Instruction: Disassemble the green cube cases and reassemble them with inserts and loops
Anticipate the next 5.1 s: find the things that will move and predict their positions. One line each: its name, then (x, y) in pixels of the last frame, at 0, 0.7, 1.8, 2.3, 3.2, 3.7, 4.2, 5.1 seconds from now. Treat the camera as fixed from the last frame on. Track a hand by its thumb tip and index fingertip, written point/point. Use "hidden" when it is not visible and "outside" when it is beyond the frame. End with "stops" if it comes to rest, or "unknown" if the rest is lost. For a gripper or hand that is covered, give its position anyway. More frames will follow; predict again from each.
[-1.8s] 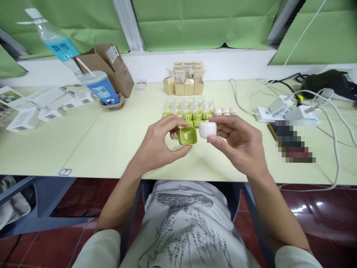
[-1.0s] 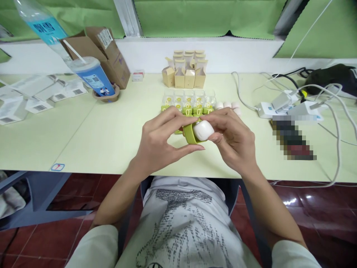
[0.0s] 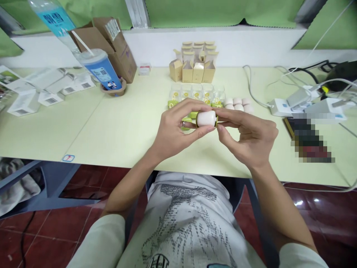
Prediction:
green cube case with loop: (215, 120) (218, 124) (209, 114) (201, 114) (207, 112) (211, 112) (209, 113) (185, 94)
white rounded insert: (206, 118) (210, 124) (202, 110) (196, 110) (198, 110) (204, 111) (202, 114) (182, 100)
left hand: (219, 129)/(213, 113) (217, 132)/(218, 117) (209, 119)/(207, 103) (209, 114)/(204, 103) (211, 115)/(205, 102) (198, 98)/(190, 96) (183, 102)/(177, 99) (168, 100)/(169, 98)
right hand: (215, 128)/(213, 114) (213, 130)/(211, 117) (209, 123)/(212, 122) (206, 123)/(205, 128) (216, 114)/(213, 124) (206, 120)/(222, 126) (207, 124)/(222, 124) (182, 98)/(178, 93)

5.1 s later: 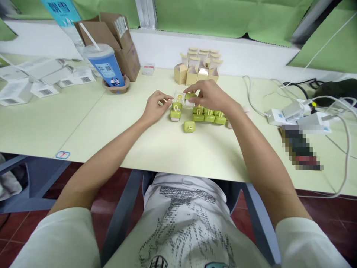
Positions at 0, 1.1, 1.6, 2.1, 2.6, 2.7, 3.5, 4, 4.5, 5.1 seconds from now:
green cube case with loop: (191, 98) (188, 107) (187, 107) (187, 106) (190, 106) (190, 106) (190, 106) (190, 106) (190, 106) hidden
white rounded insert: (189, 103) (187, 112) (187, 111) (187, 111) (189, 111) (189, 111) (189, 111) (189, 111) (189, 111) hidden
green cube case with loop: (190, 127) (190, 127) (190, 127) (190, 127) (190, 127) (190, 127) (190, 127) (195, 129) (202, 133) (211, 118)
pale pink rounded insert: (230, 125) (230, 125) (230, 125) (230, 125) (230, 125) (230, 125) (230, 125) (233, 123) (256, 110) (252, 114)
left hand: (173, 102)/(174, 100) (174, 105)/(175, 104) (174, 105)/(174, 103) (174, 100)/(174, 101) (179, 105)/(177, 104) (180, 105)/(177, 104) (182, 109)/(181, 104) (185, 133)/(190, 130) (197, 138)/(205, 130) (214, 139)/(217, 107)
right hand: (187, 101)/(183, 95) (189, 106)/(186, 104) (190, 105)/(188, 102) (188, 105)/(186, 96) (199, 95)/(197, 96) (193, 105)/(191, 100) (206, 88)/(208, 93) (234, 131)/(231, 121) (247, 115)/(253, 102) (242, 131)/(252, 106)

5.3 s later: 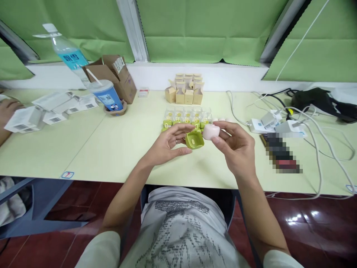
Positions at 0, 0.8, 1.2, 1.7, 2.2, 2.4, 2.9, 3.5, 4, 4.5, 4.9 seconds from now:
pale pink rounded insert: (211, 132) (200, 139) (198, 141) (199, 141) (198, 139) (198, 138) (199, 141) (196, 140) (202, 138) (203, 139) (199, 140)
left hand: (193, 154)/(196, 129) (197, 151)/(197, 130) (198, 152)/(196, 130) (200, 152)/(199, 132) (202, 150)/(199, 126) (202, 149)/(199, 127) (198, 142)/(197, 134) (196, 138)/(189, 131) (202, 147)/(200, 128) (202, 148)/(197, 129) (201, 150)/(192, 136)
right hand: (211, 137)/(214, 125) (198, 140)/(198, 128) (197, 142)/(196, 128) (199, 143)/(196, 129) (196, 139)/(189, 125) (193, 139)/(190, 125) (198, 144)/(191, 134) (197, 142)/(190, 133) (207, 139)/(194, 125) (206, 140)/(199, 127) (199, 142)/(189, 130)

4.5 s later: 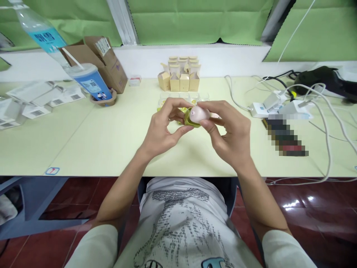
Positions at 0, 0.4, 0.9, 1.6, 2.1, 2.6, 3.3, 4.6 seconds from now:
green cube case with loop: (189, 118) (187, 122) (189, 122) (205, 128) (199, 118) (195, 115) (195, 116) (195, 111)
pale pink rounded insert: (199, 114) (194, 119) (197, 123) (197, 126) (190, 116) (187, 114) (187, 117) (186, 109)
left hand: (198, 130)/(192, 109) (198, 133)/(187, 118) (195, 128)/(188, 117) (193, 125)/(191, 125) (197, 125)/(195, 107) (198, 123)/(194, 107) (195, 125)/(197, 111) (164, 91)/(168, 94)
right hand: (203, 120)/(194, 103) (195, 125)/(182, 110) (185, 128)/(183, 113) (193, 126)/(186, 118) (190, 125)/(189, 110) (197, 120)/(191, 109) (199, 119)/(188, 111) (207, 106)/(208, 120)

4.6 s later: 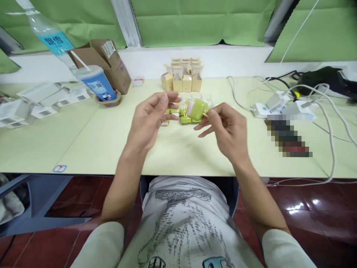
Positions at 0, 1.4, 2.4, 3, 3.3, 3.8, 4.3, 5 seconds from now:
green cube case with loop: (199, 111) (201, 120) (206, 117) (204, 119) (200, 120) (203, 115) (201, 110) (174, 107)
pale pink rounded insert: (190, 109) (190, 121) (197, 122) (195, 124) (192, 125) (194, 117) (194, 114) (180, 121)
left hand: (169, 92)/(172, 95) (194, 124)/(194, 115) (195, 122)/(192, 98) (195, 130)/(190, 104) (196, 133)/(191, 104) (159, 95)/(153, 100) (132, 96)/(133, 95) (153, 104)/(153, 104)
right hand: (211, 106)/(211, 120) (200, 117)/(207, 126) (209, 115)/(208, 122) (208, 116)/(206, 122) (204, 118)/(206, 123) (205, 112)/(210, 118) (194, 117)/(213, 115) (170, 114)/(170, 104)

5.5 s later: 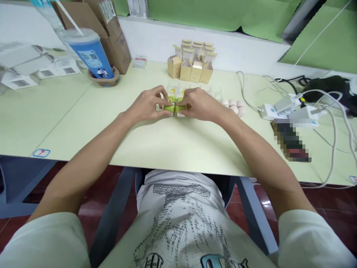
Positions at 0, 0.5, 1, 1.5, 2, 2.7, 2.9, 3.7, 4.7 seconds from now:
left hand: (174, 116)/(172, 107) (171, 113)/(172, 108) (172, 113)/(172, 108) (173, 113)/(172, 108) (175, 114)/(173, 105) (174, 114)/(173, 108) (175, 114)/(173, 108) (174, 114)/(172, 108) (170, 97)/(170, 98)
right hand: (182, 111)/(183, 114) (182, 112)/(178, 109) (182, 109)/(178, 109) (185, 103)/(177, 105) (182, 98)/(177, 98) (179, 112)/(180, 111) (179, 113)/(178, 111) (180, 112)/(179, 113) (187, 99)/(182, 98)

